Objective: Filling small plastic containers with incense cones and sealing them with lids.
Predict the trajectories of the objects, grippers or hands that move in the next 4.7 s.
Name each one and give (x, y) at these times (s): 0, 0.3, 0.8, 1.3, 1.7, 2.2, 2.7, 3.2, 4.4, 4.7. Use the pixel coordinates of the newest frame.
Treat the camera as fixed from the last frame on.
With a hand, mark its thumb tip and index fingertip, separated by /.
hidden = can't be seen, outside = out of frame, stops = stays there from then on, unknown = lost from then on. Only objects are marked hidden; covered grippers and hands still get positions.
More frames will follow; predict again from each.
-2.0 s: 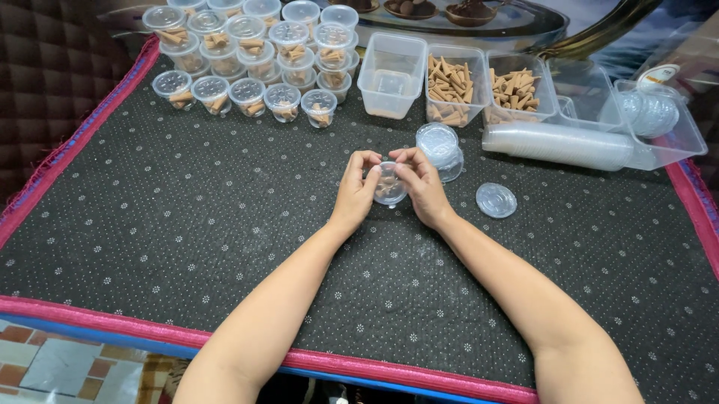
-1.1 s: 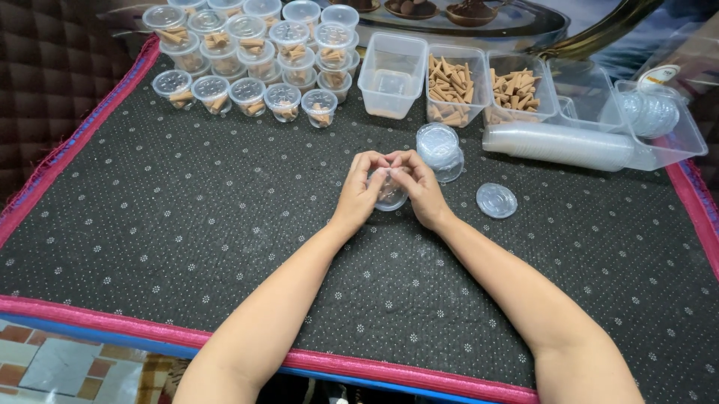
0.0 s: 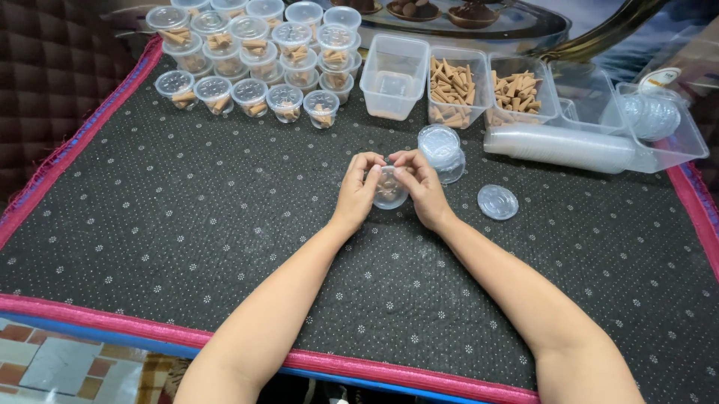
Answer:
left hand: (377, 165)/(382, 165) (387, 171)/(379, 161) (381, 168)/(384, 161) (378, 165)/(389, 168) (385, 169)/(381, 164) (390, 174)/(384, 163) (388, 171)/(381, 161) (383, 167)/(388, 167) (383, 167)/(389, 159) (392, 175)/(388, 164)

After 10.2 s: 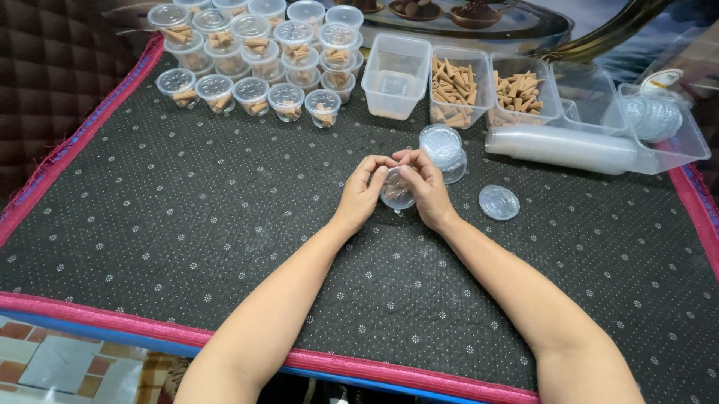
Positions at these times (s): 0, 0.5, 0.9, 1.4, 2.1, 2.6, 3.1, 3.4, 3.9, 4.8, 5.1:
lidded clear plastic cup of incense cones: (397, 189) (397, 184) (397, 176) (328, 144) (166, 91) (164, 69) (166, 65) stops
left hand: (385, 166)/(396, 164) (385, 168)/(390, 162) (395, 176)/(380, 153) (317, 148)/(313, 141) (170, 106)/(157, 99) (149, 83)/(150, 69) (157, 81)/(157, 68) (155, 91)/(143, 83) (277, 118)/(264, 96) (486, 161)/(502, 124) (489, 139)/(501, 120)
right hand: (404, 164)/(404, 165) (403, 162)/(403, 161) (406, 158)/(403, 151) (340, 144)/(346, 125) (185, 95)/(194, 79) (188, 64)/(194, 56) (188, 63)/(197, 56) (204, 72)/(207, 63) (354, 140)/(344, 139) (521, 141)/(520, 127) (525, 142)/(522, 129)

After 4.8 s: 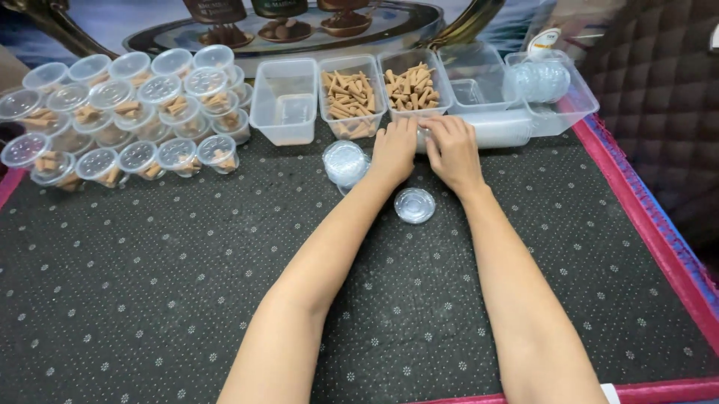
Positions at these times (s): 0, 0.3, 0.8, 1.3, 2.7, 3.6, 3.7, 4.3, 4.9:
small clear plastic cup: hidden (410, 139) (301, 137) (309, 156) (313, 157) (306, 151) (308, 150) (311, 151) (323, 157)
tan incense cone: hidden hidden hidden hidden hidden hidden hidden (310, 125) (324, 147)
left hand: (409, 161)/(412, 122) (402, 142)/(405, 122) (315, 143)/(277, 112) (323, 164)/(293, 135) (327, 163)/(298, 131) (322, 160)/(288, 133) (325, 161)/(291, 132) (328, 165)/(295, 131) (338, 171)/(310, 128)
right hand: (427, 139)/(421, 126) (431, 139)/(424, 127) (428, 135)/(421, 127) (345, 103)/(360, 117) (318, 156)/(316, 157) (330, 111)/(349, 131) (330, 110)/(352, 135) (320, 128)/(314, 125) (332, 158)/(331, 157)

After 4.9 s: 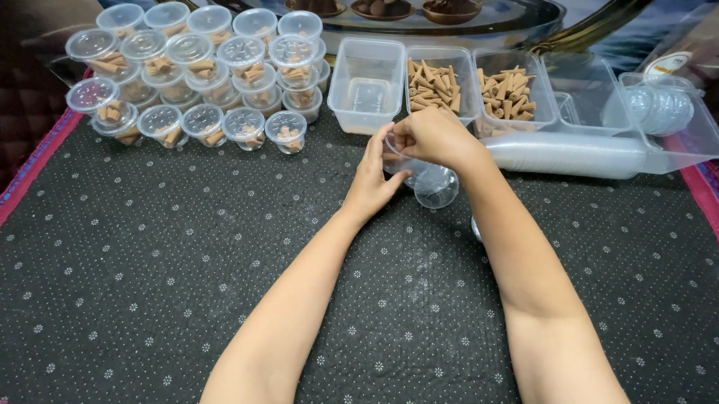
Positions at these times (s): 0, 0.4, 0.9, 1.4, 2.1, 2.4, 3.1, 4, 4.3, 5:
small clear plastic cup: (400, 154) (377, 142) (383, 144) (382, 144) (390, 146) stops
left hand: (412, 171)/(393, 119) (396, 156)/(359, 120) (399, 162)/(372, 124) (396, 163)/(367, 120) (404, 166)/(376, 115) (408, 168)/(382, 113) (397, 164)/(366, 117) (397, 165)/(371, 119) (398, 165)/(371, 120) (400, 167)/(377, 118)
right hand: (405, 155)/(404, 154) (418, 96)/(424, 104) (408, 102)/(417, 130) (408, 99)/(422, 127) (396, 123)/(394, 108) (395, 142)/(389, 144) (408, 97)/(415, 122) (413, 101)/(418, 121) (406, 104)/(416, 130) (400, 130)/(402, 121)

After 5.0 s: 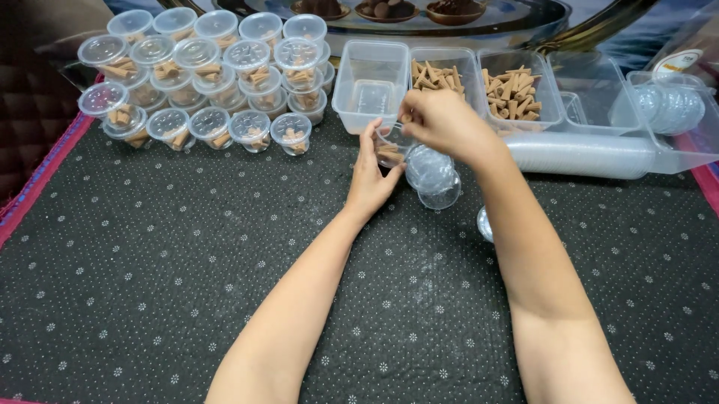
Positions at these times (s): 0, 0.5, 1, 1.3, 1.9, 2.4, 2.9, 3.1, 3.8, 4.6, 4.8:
small clear plastic cup: (392, 147) (383, 145) (368, 192) (370, 207) (370, 204) (375, 200) (372, 203) (370, 204) (364, 215) (363, 218) (358, 213)
round clear plastic lid: (439, 192) (439, 192) (436, 179) (400, 160) (377, 197) (380, 192) (372, 199) (371, 200) (363, 212) (362, 217) (357, 210)
left hand: (404, 167)/(380, 119) (397, 166)/(368, 120) (381, 211)/(353, 168) (380, 229)/(350, 175) (382, 222)/(347, 169) (387, 222)/(371, 182) (372, 208)/(359, 182) (369, 207)/(360, 183) (340, 191)/(359, 196) (343, 189)/(364, 194) (333, 186)/(353, 188)
right hand: (403, 131)/(405, 122) (427, 137)/(429, 132) (451, 187)/(457, 155) (408, 162)/(409, 157) (380, 174)/(376, 166) (387, 170)/(381, 166) (383, 176)/(378, 169) (382, 177)/(378, 170) (369, 186)/(369, 182) (368, 191)/(365, 187) (365, 194)/(359, 184)

